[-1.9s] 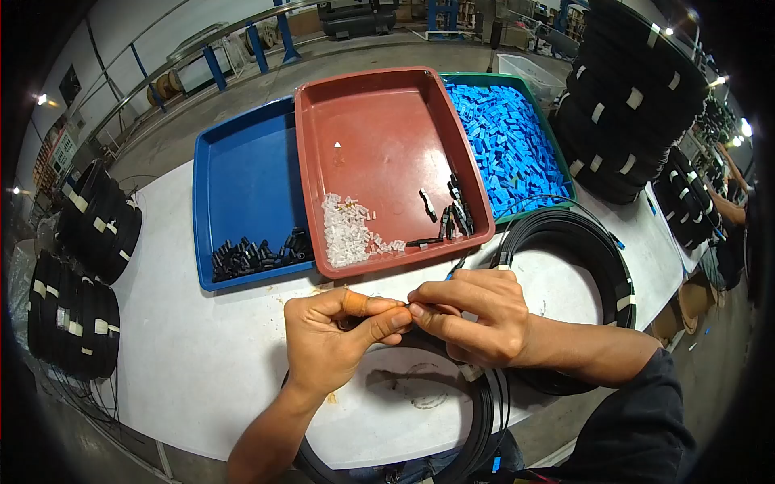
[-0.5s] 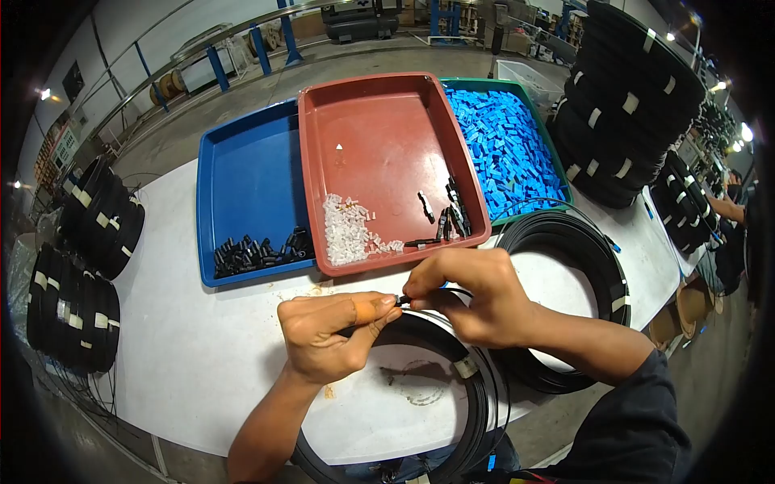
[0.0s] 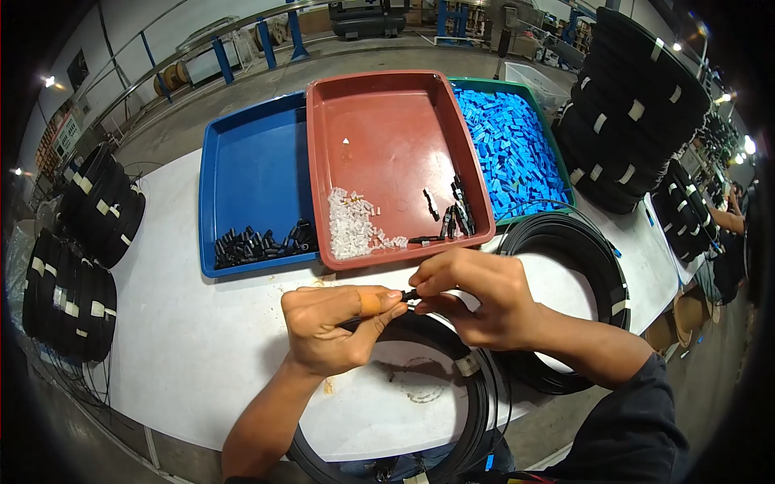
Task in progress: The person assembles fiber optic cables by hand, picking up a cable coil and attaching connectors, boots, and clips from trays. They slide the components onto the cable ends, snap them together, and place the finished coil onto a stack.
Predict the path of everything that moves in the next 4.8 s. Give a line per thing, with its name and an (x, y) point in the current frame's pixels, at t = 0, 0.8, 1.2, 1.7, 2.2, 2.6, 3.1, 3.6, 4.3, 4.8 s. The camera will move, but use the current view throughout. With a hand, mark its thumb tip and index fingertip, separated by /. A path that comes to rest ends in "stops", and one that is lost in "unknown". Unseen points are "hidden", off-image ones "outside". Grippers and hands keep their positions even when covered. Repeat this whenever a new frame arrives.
black cable coil with connector ends: (387, 402) (387, 400) (386, 401) (386, 402) (392, 400) (393, 397) (391, 400) (377, 395) (376, 366) (359, 372)
left hand: (398, 304)/(393, 299) (401, 309)/(399, 309) (394, 317)/(408, 310) (400, 318)/(406, 319) (399, 301)/(398, 287) (385, 297)/(372, 274) (385, 302)/(374, 259) (348, 209)/(353, 197) (373, 223)/(378, 220) (370, 228)/(373, 222)
right hand: (426, 301)/(430, 294) (422, 306)/(428, 293) (419, 312)/(426, 298) (421, 312)/(433, 303) (435, 292)/(436, 288) (441, 293)/(409, 287) (428, 300)/(401, 290) (435, 310)/(399, 295) (431, 314)/(397, 298) (439, 316)/(398, 299)

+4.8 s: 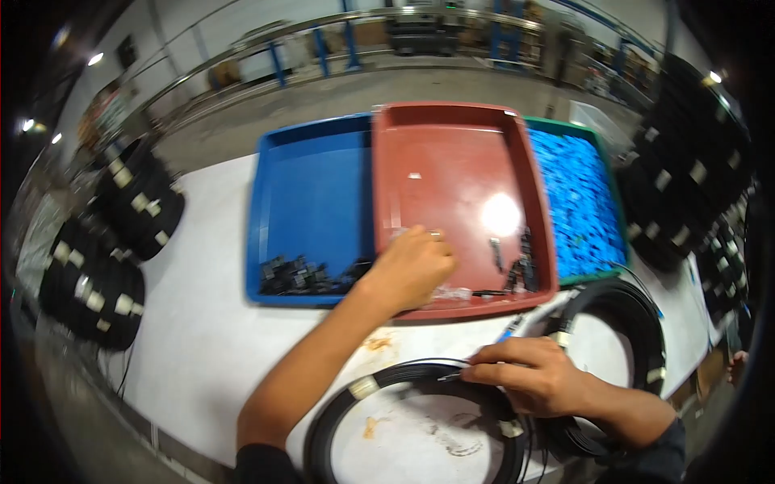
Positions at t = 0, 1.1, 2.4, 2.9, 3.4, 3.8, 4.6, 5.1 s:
black cable coil with connector ends: (414, 436) (392, 460) (401, 463) (421, 448) (407, 452) (405, 454) (403, 458) (423, 453)
left hand: (434, 277)/(438, 272) (459, 360)/(463, 347) (466, 383)/(463, 356) (462, 381)/(459, 344) (459, 385)/(459, 354) (458, 382)/(462, 352) (454, 376)/(459, 353) (451, 370)/(456, 345)
right hand: (500, 386)/(467, 371) (514, 352)/(499, 349) (502, 355)/(493, 347) (506, 362)/(487, 352) stops

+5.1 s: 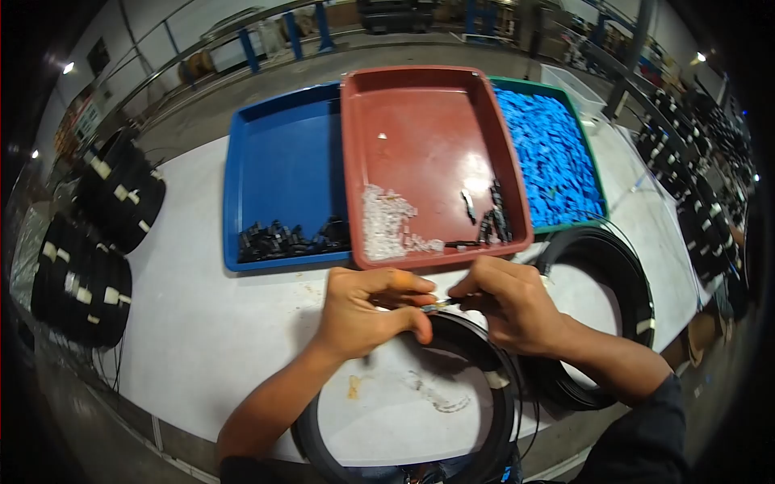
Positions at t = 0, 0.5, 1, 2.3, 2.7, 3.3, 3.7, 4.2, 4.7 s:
black cable coil with connector ends: (404, 404) (420, 401) (424, 404) (420, 408) (422, 408) (425, 407) (424, 408) (414, 416) (422, 411)
thick black cable coil with blue connectors: (584, 317) (584, 317) (584, 317) (584, 317) (584, 317) (584, 317) (584, 317) (587, 319) (618, 300)
left hand: (425, 313)/(427, 287) (426, 312)/(422, 284) (442, 305)/(439, 293) (440, 319)/(441, 309) (448, 319)/(444, 310) (433, 312)/(437, 273) (414, 302)/(423, 293) (365, 325)/(371, 312) (390, 333)/(396, 320)
right hand: (481, 305)/(462, 292) (465, 302)/(459, 292) (455, 309)/(463, 286) (470, 313)/(470, 309) (473, 308)/(475, 308) (473, 313)/(481, 299) (466, 363)/(484, 287) (508, 350)/(524, 331) (575, 316)/(575, 302)

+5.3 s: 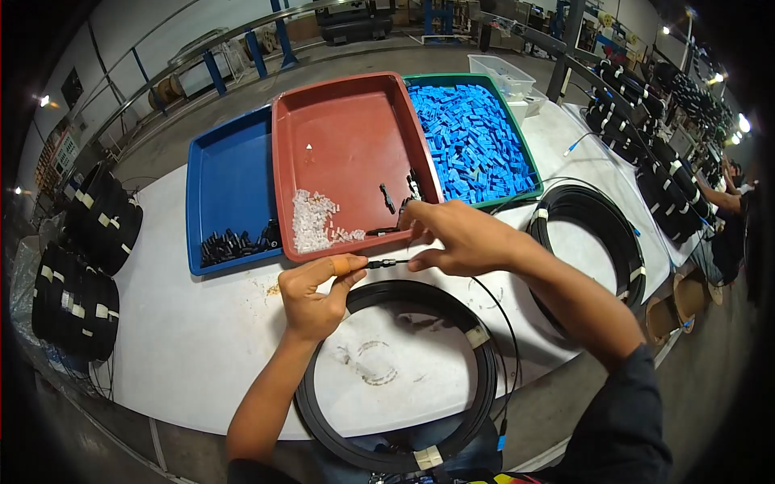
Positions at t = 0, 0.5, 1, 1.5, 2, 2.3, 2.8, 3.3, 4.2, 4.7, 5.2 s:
black cable coil with connector ends: (396, 376) (396, 384) (417, 348) (432, 319) (426, 315) (429, 311) (434, 313) (438, 312) (437, 314) (406, 363) (391, 371)
blue connector housing: hidden hidden hidden hidden hidden hidden hidden hidden hidden (405, 179) (352, 259)
left hand: (358, 272)/(359, 258) (355, 287)/(355, 279) (442, 191)/(447, 179) (473, 172)/(491, 161) (443, 129)/(454, 130) (470, 133)/(478, 129) (476, 145)/(490, 135) (480, 168)/(490, 166) (472, 143)/(490, 139) (405, 192)/(396, 183) (357, 269)/(344, 238)
right hand: (411, 267)/(411, 228) (385, 280)/(374, 272) (397, 299)/(397, 289) (402, 281)/(400, 274) (403, 279)/(399, 269) (406, 278)/(404, 270) (405, 280)/(402, 270) (406, 275)/(404, 265) (407, 273)/(405, 262) (408, 278)/(409, 268) (407, 280)/(407, 269)

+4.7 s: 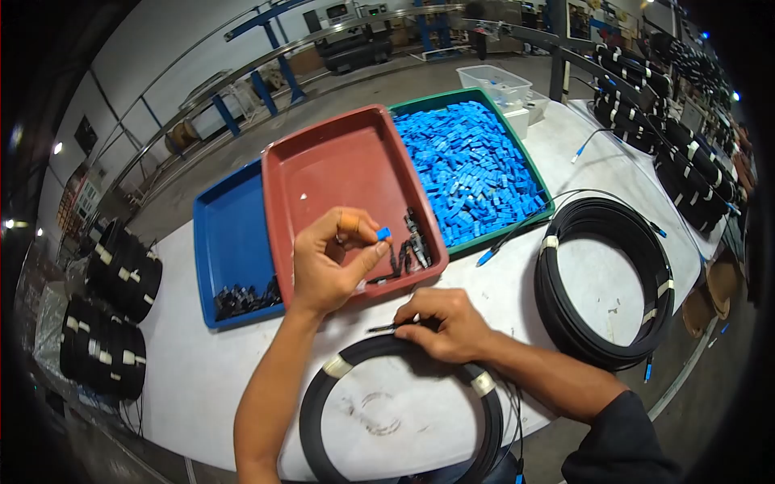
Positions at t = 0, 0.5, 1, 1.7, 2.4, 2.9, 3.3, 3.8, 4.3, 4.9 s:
black cable coil with connector ends: (401, 419) (388, 425) stops
blue connector housing: (383, 234) (342, 317) (358, 337) (365, 341) (352, 327) (356, 334) (367, 340) (363, 344) (366, 348) (372, 359)
left hand: (385, 247)/(372, 240) (349, 326)/(331, 298) (363, 347)/(355, 328) (370, 348)/(361, 334) (359, 335)/(352, 320) (361, 338)/(335, 298) (370, 348)/(344, 306) (366, 349)/(354, 329) (371, 351)/(363, 328) (378, 361)/(371, 336)
right hand: (402, 333)/(402, 323) (401, 334)/(399, 324) (407, 349)/(376, 338) (400, 357)/(381, 344) (398, 330)/(387, 312) (409, 323)/(395, 316) (399, 335)/(394, 324) (399, 340)/(407, 328) (417, 335)/(412, 337) (419, 350)/(408, 345)

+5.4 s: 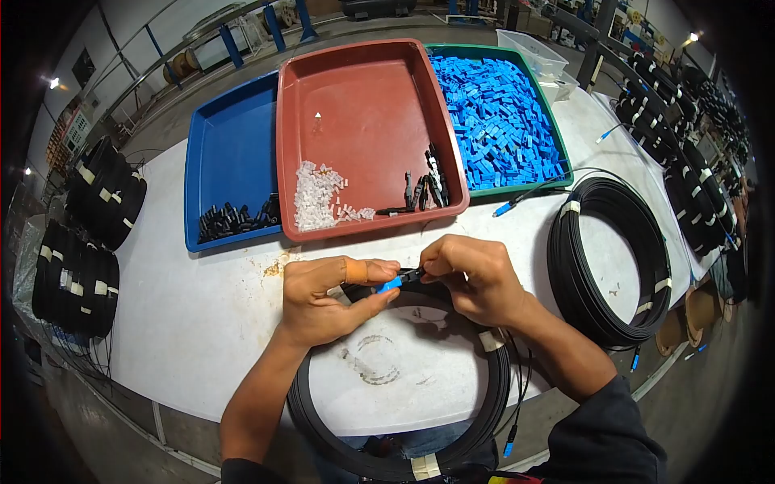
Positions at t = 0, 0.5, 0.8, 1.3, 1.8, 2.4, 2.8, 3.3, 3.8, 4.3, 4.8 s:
blue connector housing: (390, 284) (397, 289) (401, 291) (407, 295) hidden hidden hidden hidden hidden hidden hidden
left hand: (392, 290)/(391, 270) (396, 292)/(396, 279) (397, 298)/(393, 287) (399, 303)/(401, 301) (392, 307)/(401, 300) (388, 309)/(399, 304) (391, 298)/(390, 287) (386, 301)/(387, 295) (391, 312)/(392, 307) (385, 296)/(387, 285) (385, 286)/(386, 280)
right hand: (441, 278)/(434, 271) (432, 285)/(427, 278) (434, 289)/(426, 284) (426, 295)/(421, 290) (424, 297)/(422, 282) (428, 299)/(423, 287) (425, 294)/(420, 287) (414, 296)/(415, 285) (421, 300)/(421, 293) (422, 289)/(414, 275) (421, 295)/(413, 282)

